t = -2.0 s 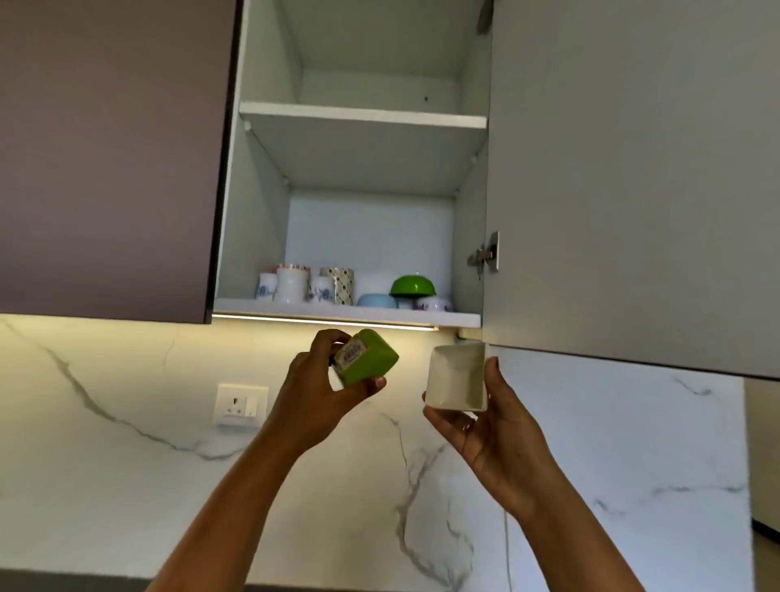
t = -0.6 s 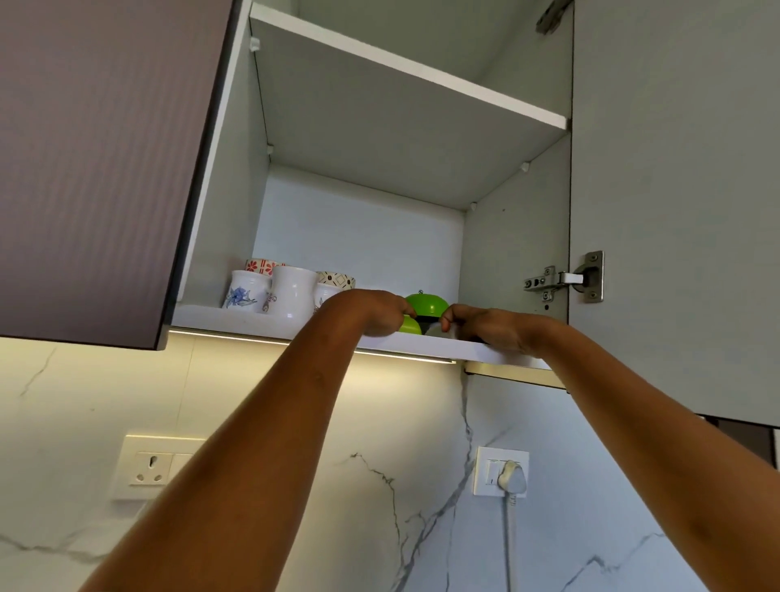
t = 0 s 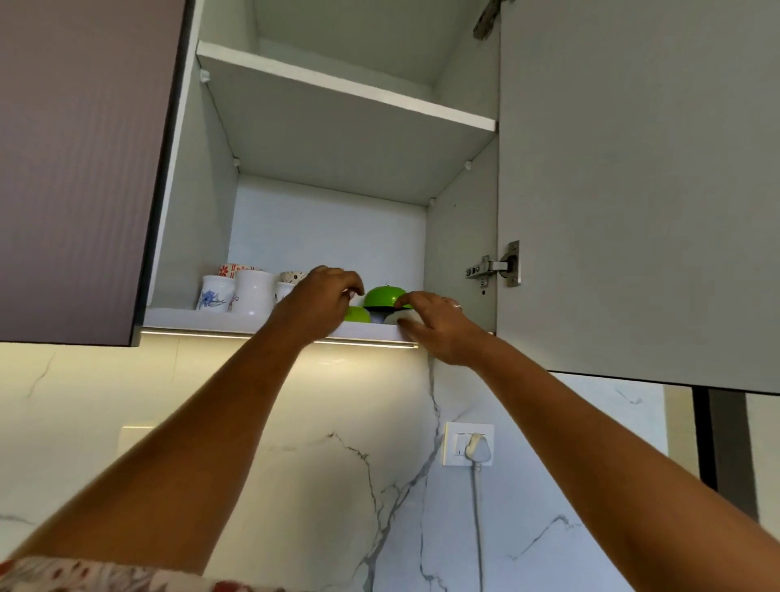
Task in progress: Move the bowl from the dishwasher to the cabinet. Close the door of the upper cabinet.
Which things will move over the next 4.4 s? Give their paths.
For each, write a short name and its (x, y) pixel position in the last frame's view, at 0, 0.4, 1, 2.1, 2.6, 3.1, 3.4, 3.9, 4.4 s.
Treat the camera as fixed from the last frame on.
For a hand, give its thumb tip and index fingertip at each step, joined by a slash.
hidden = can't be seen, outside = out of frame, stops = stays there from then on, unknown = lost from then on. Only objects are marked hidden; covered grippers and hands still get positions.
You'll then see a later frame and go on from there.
small white square bowl: (401, 319) (450, 318) (450, 318) hidden hidden hidden hidden hidden hidden
cabinet door with taped drawing: (646, 183) (646, 183) (656, 70) (396, 57) (379, 110) (370, 140) (368, 186) hidden hidden
left hand: (346, 290)/(359, 290) (447, 262)/(454, 262) outside (100, 192)/(63, 72) (165, 323)/(155, 254) (200, 372)/(168, 305) (270, 544)/(258, 455) unknown
right hand: (402, 317)/(396, 301) (523, 281)/(517, 227) outside (244, 392)/(289, 290) (248, 453)/(261, 343) (261, 411)/(249, 324) (274, 571)/(303, 452) unknown

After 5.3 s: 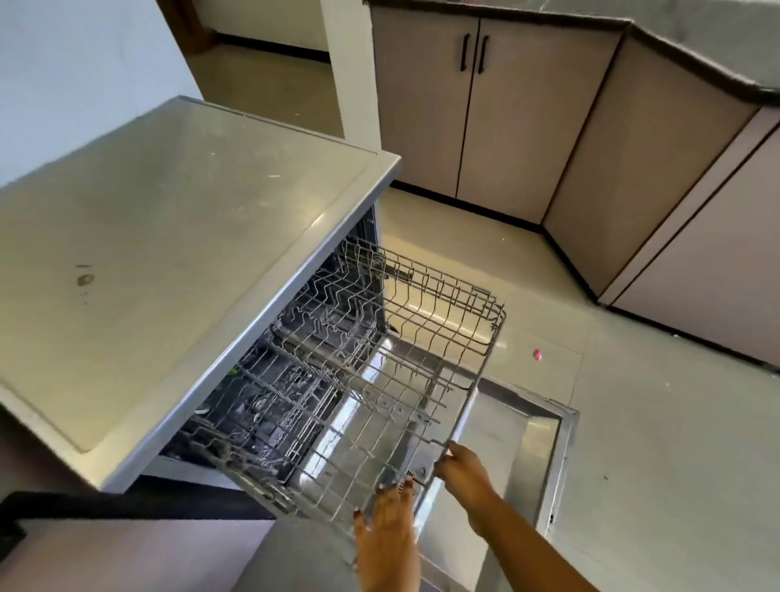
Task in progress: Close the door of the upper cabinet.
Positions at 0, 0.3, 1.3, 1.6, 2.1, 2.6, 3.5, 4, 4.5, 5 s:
upper dishwasher rack: (353, 385) (325, 371) (298, 337) (295, 331) (269, 356) stops
lower dishwasher rack: (274, 409) (274, 409) (274, 409) (274, 409) (274, 409) (287, 375) (326, 397) (349, 413) (370, 421) (376, 417)
left hand: (429, 577)/(412, 491) (368, 507)/(362, 438) (264, 443)/(267, 387) (263, 443)/(266, 392) (302, 465)/(294, 406) (301, 426)/(285, 403) (377, 471)/(359, 443) (413, 485)/(398, 454) (448, 493)/(432, 463) (422, 491)/(405, 461)
right hand: (438, 473)/(435, 452) (396, 441)/(389, 427) (289, 392)/(300, 347) (291, 384)/(299, 339) (332, 406)/(320, 372) (322, 397)/(305, 374) (386, 428)/(377, 420) (423, 459)/(411, 440) (449, 466)/(440, 457) (427, 482)/(426, 470)

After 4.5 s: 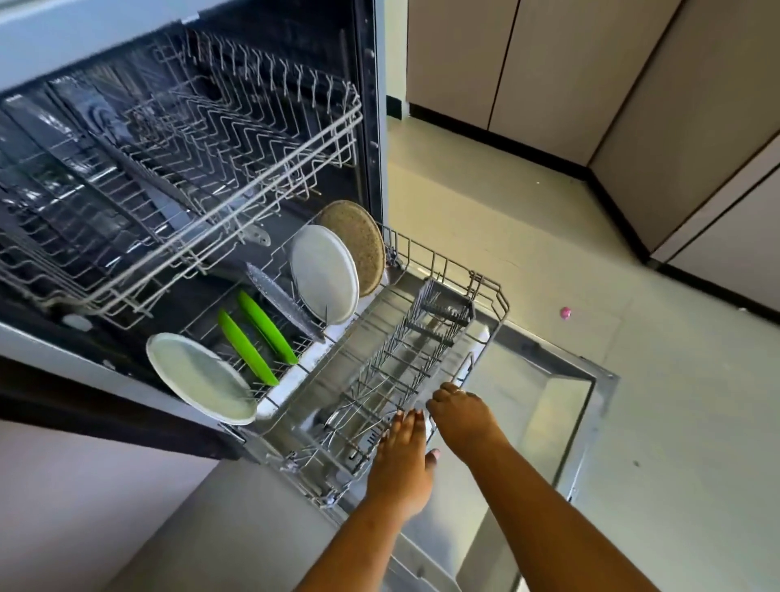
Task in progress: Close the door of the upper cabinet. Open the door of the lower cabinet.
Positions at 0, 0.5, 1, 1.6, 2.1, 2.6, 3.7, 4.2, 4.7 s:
lower dishwasher rack: (347, 354) (352, 350) (372, 345) stops
cabinet door with black handle: (79, 494) (79, 494) (79, 494) (79, 494) outside outside (37, 507) (31, 474) (13, 500)
left hand: (435, 443)/(418, 402) (398, 436)/(380, 393) (27, 564)/outside unknown
right hand: (441, 410)/(431, 398) (407, 425)/(409, 412) (77, 541)/(71, 482) unknown

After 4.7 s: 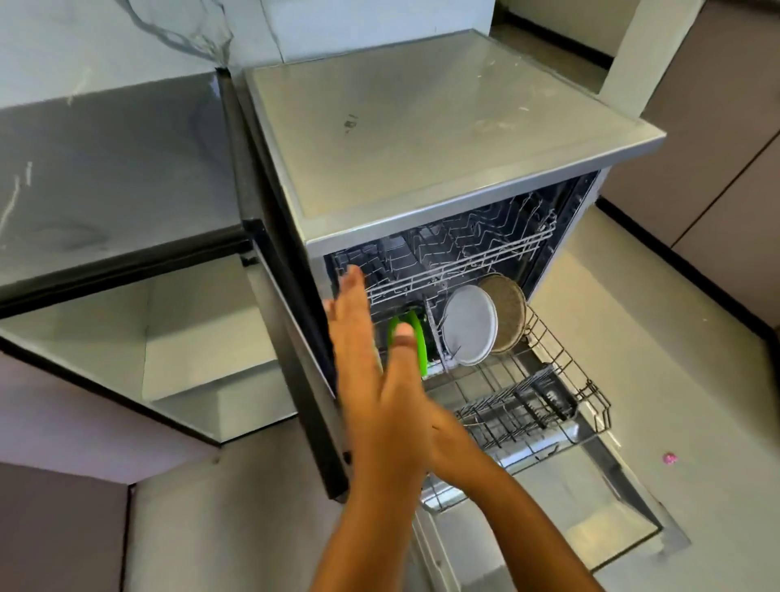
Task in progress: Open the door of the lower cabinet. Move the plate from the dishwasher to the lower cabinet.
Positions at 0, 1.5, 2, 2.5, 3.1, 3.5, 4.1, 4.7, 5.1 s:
white plate: hidden (376, 340) (394, 354) (418, 374) (496, 474) outside (126, 563) (96, 373) (161, 352)
white plate: (469, 325) (470, 318) (474, 321) (502, 354) (563, 503) outside (188, 564) (191, 356) (216, 343)
left hand: (391, 329)/(341, 284) (374, 352)/(366, 334) unknown
right hand: (390, 398)/(373, 386) (480, 336)/(481, 322) (492, 334)/(485, 327) (524, 361)/(525, 325) (618, 501)/(603, 491) outside (238, 561)/(259, 534) (230, 360)/(245, 351) (249, 358)/(269, 343)

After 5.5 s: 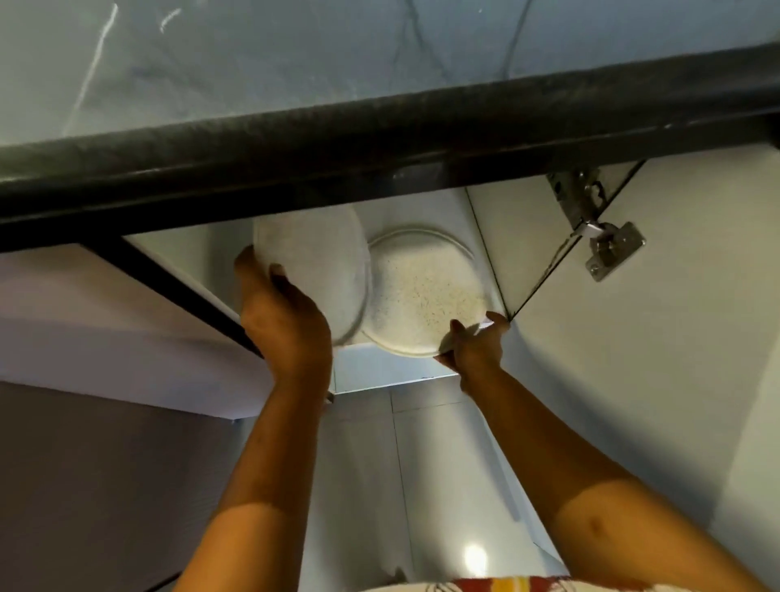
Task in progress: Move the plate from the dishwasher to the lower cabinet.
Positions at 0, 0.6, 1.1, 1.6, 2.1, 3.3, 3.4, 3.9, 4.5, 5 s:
white plate: (313, 269) (361, 307) (363, 307) (372, 279) (348, 301) (337, 179) stops
white plate: (422, 293) (429, 285) (431, 289) (431, 289) (431, 289) (413, 191) (413, 187) (412, 160) (410, 154) (410, 154)
left hand: (273, 267)/(256, 247) (311, 332)/(296, 330) (326, 344)/(303, 322) (342, 324)/(317, 305) (347, 344)/(315, 325) (370, 290)/(356, 246) (369, 292)/(357, 243) (360, 297)/(355, 251) (360, 296)/(356, 250) (364, 361)/(368, 347)
right hand: (461, 326)/(478, 316) (436, 337)/(467, 302) (420, 368)/(407, 332) (393, 321)/(417, 300) (375, 363)/(391, 366) (354, 245)/(368, 206) (355, 237)/(368, 198) (360, 210)/(370, 173) (367, 217)/(383, 181) (385, 344)/(394, 307)

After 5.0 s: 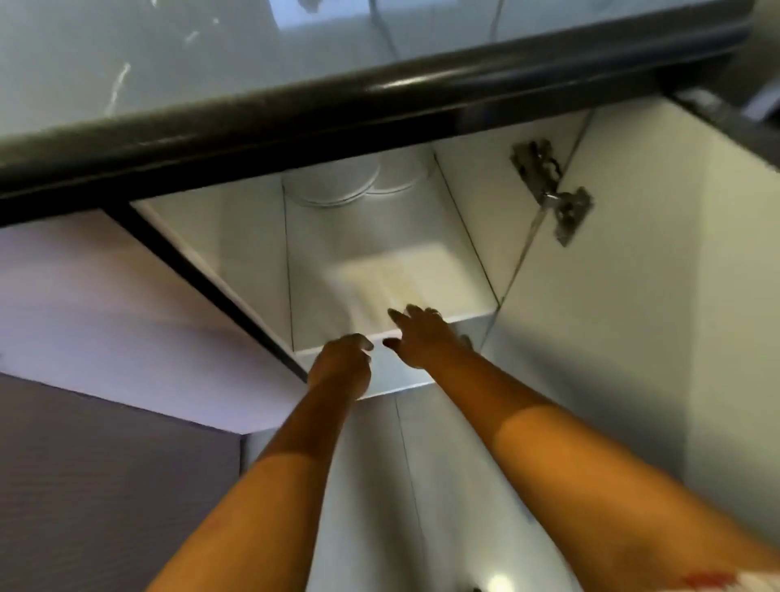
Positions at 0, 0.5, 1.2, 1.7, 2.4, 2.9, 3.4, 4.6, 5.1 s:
grey speckled plate: hidden hidden (675, 316) (675, 316) (678, 312) (687, 326) (719, 379) outside outside
left hand: (367, 354)/(370, 342) (500, 512)/(507, 496) outside outside (733, 339)/(710, 318) (710, 304)/(714, 291) (717, 374)/(686, 368) outside outside
right hand: (386, 338)/(393, 305) (506, 563)/(532, 480) outside outside outside outside outside outside outside

